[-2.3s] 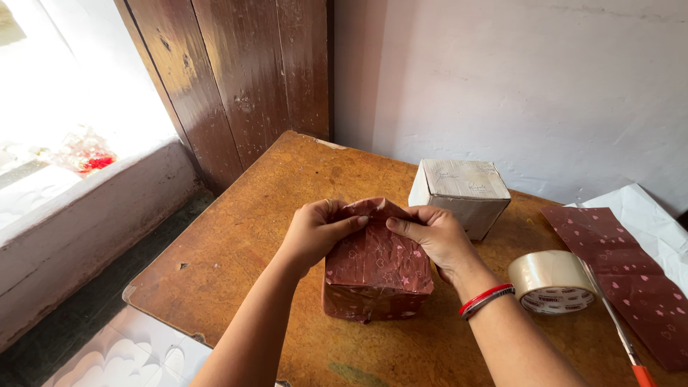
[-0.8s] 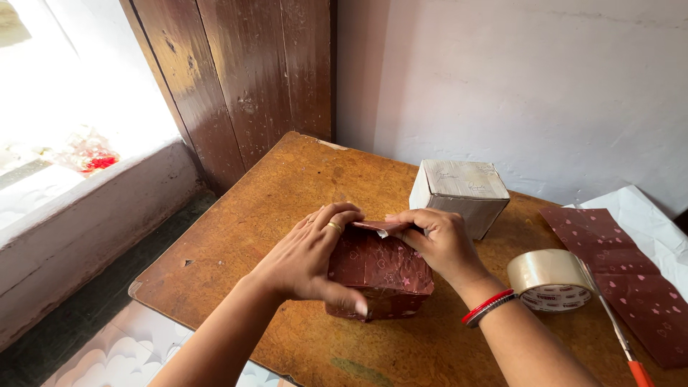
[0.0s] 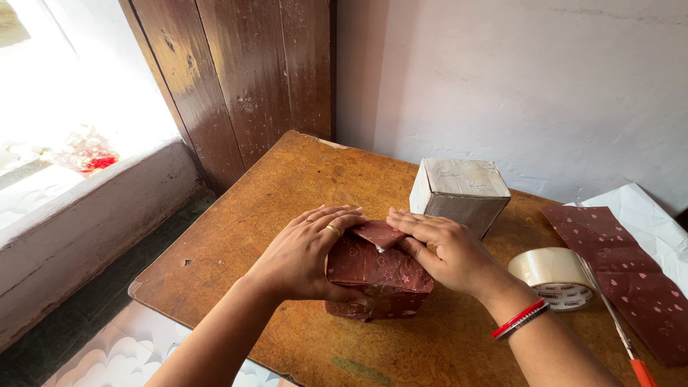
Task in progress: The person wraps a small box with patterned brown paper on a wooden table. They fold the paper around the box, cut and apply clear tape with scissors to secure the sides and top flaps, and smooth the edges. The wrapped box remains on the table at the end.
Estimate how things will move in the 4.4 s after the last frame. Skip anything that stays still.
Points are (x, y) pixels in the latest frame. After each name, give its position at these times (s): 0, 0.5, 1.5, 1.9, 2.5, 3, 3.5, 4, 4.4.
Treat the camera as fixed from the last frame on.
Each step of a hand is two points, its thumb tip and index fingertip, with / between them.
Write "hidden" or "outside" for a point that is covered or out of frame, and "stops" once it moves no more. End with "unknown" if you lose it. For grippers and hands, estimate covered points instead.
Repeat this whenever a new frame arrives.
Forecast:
left hand: (362, 303)/(360, 214) (364, 306)/(361, 209) (363, 311)/(382, 237) (363, 301)/(388, 262) (364, 304)/(383, 264) stops
right hand: (404, 241)/(388, 222) (406, 249)/(391, 222) (383, 306)/(378, 241) (382, 305)/(379, 248) (380, 304)/(391, 262) (391, 305)/(414, 230) (389, 302)/(404, 248) (405, 302)/(409, 236) (384, 320)/(397, 252)

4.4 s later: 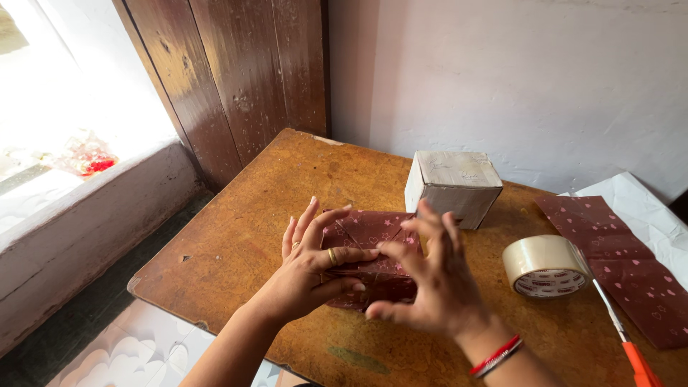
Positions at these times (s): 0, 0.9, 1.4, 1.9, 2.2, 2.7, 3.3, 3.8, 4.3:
left hand: (362, 294)/(372, 259) (352, 272)/(321, 225) (388, 332)/(356, 256) (390, 293)/(365, 248) (388, 287)/(368, 248) (383, 276)/(368, 246) (384, 277)/(366, 247) (388, 291)/(375, 259) (385, 272)/(378, 256)
right hand: (376, 308)/(388, 242) (373, 288)/(384, 255) (374, 286)/(385, 254) (375, 290)/(385, 252) (383, 288)/(405, 220) (376, 290)/(385, 252) (382, 287)/(402, 226) stops

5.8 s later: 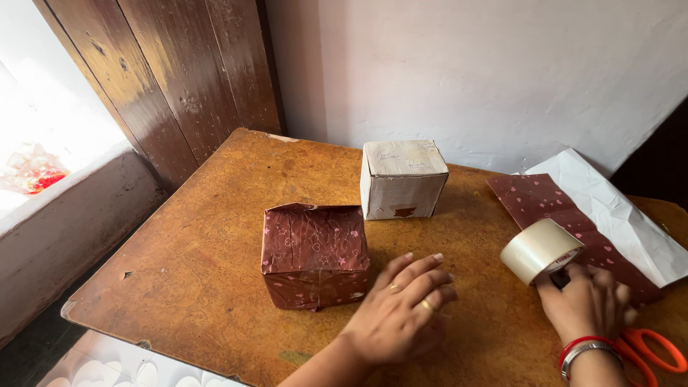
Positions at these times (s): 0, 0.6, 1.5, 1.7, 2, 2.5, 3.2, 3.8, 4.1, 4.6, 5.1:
roll of clear tape: (542, 252) (450, 278) (431, 299) (431, 299) (428, 299) (426, 298) (420, 296) (414, 293) (411, 296) (416, 290) (415, 298)
orange-handled scissors: (607, 328) (537, 288) (479, 267) stops
left hand: (444, 324)/(454, 291) (427, 279)/(408, 243) (429, 325)/(403, 235) (431, 329)/(408, 234) (432, 331)/(413, 236) (431, 327)/(416, 240) (423, 307)/(418, 245) (424, 321)/(411, 241) (421, 298)/(407, 241) (427, 309)/(417, 257) (425, 317)/(420, 251)
right hand: (536, 275)/(564, 266) (493, 273)/(482, 250) (461, 284)/(462, 267) (470, 281)/(457, 266) (458, 283)/(448, 268) (450, 270)/(455, 266) (447, 262)/(451, 258) (448, 259)/(450, 257) (449, 254)/(451, 254) (450, 242)/(448, 247) (441, 247)/(442, 250)

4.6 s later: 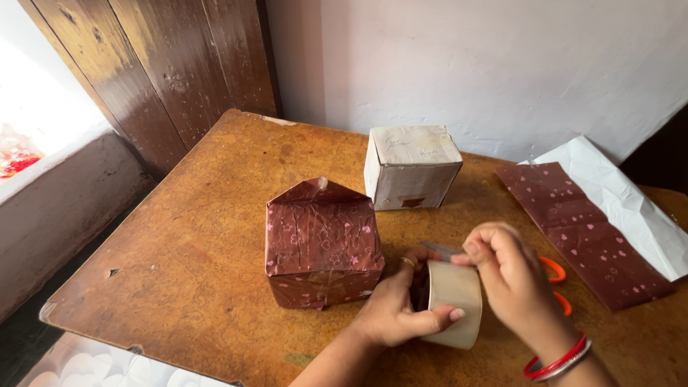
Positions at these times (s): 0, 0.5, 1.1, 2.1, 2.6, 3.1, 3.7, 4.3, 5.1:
roll of clear tape: (449, 304) (448, 316) (451, 316) (453, 316) (454, 320) (460, 324) (462, 336) stops
left hand: (451, 318)/(434, 258) (449, 327)/(441, 253) (453, 332)/(444, 253) (453, 326)/(442, 248) (452, 323)/(433, 245) (461, 331)/(441, 238) (466, 353)/(456, 251) (464, 343)/(455, 258) (464, 348)/(452, 250)
right hand: (472, 243)/(469, 249) (462, 248)/(462, 250) (464, 256)/(463, 253) (461, 250)/(458, 217) (455, 251)/(451, 221) (474, 247)/(493, 203) (467, 269)/(464, 265) (471, 265)/(474, 261) (538, 304)/(530, 271)

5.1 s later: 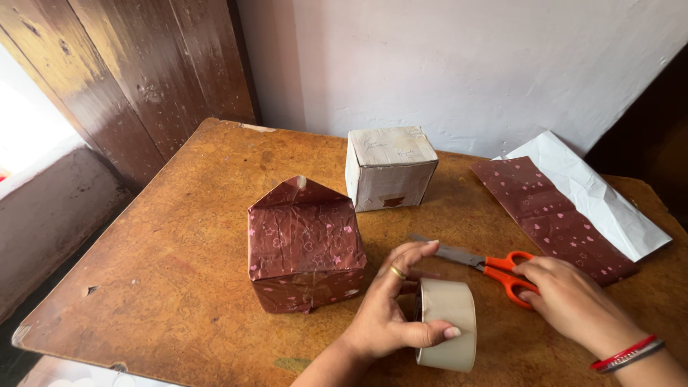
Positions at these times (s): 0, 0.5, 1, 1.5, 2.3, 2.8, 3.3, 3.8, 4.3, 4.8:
roll of clear tape: (446, 324) (443, 324) (448, 334) (445, 341) (445, 341) (446, 340) (451, 348) (443, 316) (447, 289) (463, 286)
orange-handled scissors: (484, 264) (504, 283) (582, 301) (552, 301) (552, 296) (546, 276) (518, 283) stops
short strip of clear tape: hidden hidden hidden hidden (455, 263) (447, 245) (450, 257) (476, 236) (500, 216) (468, 194)
left hand: (449, 339)/(433, 245) (446, 337)/(429, 243) (450, 346)/(435, 250) (453, 356)/(444, 253) (455, 355)/(437, 250) (452, 345)/(426, 235) (452, 355)/(424, 242) (444, 327)/(394, 233) (452, 302)/(395, 224) (442, 291)/(383, 234)
right hand: (520, 293)/(511, 262) (546, 319)/(530, 277) (666, 366)/(594, 296) (625, 360)/(564, 296) (606, 335)/(562, 291) (580, 310)/(568, 283) (497, 245)/(477, 249) (543, 215)/(543, 206) (464, 271)/(508, 229) (449, 234)/(481, 199)

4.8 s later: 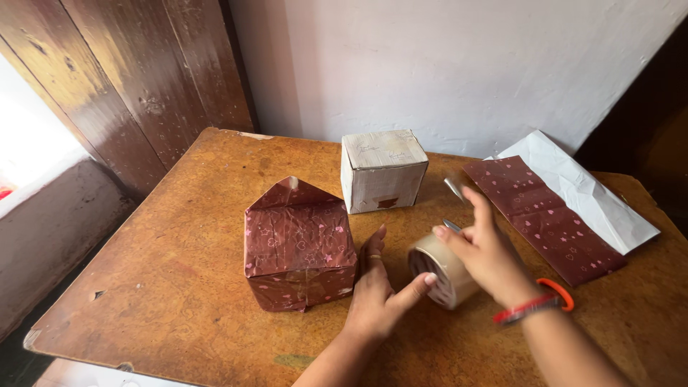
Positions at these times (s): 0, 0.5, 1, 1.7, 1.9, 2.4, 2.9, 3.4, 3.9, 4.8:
box wrapped in patterned brown paper: (300, 247) (300, 247) (300, 247) (298, 260) stops
roll of clear tape: (444, 271) (448, 272) (412, 277) stops
short strip of clear tape: (455, 189) (459, 147) (443, 135) (329, 135) (327, 140) (335, 156) (317, 170) (302, 201) (288, 231) (297, 242)
left hand: (431, 280)/(376, 230) (411, 330)/(391, 273) (291, 239)/(211, 171) (272, 224)/(273, 211) (273, 223)/(271, 211) (296, 307)/(279, 211) (302, 291)/(293, 237) (304, 296)/(297, 262) (306, 293)/(294, 259) (308, 292)/(298, 256)
right hand: (438, 228)/(468, 193) (427, 228)/(473, 164) (400, 215)/(458, 148) (323, 212)/(344, 146) (325, 219)/(341, 152) (334, 235)/(347, 164) (332, 241)/(334, 185) (324, 241)/(322, 215) (307, 230)/(307, 241) (307, 234)/(322, 235)

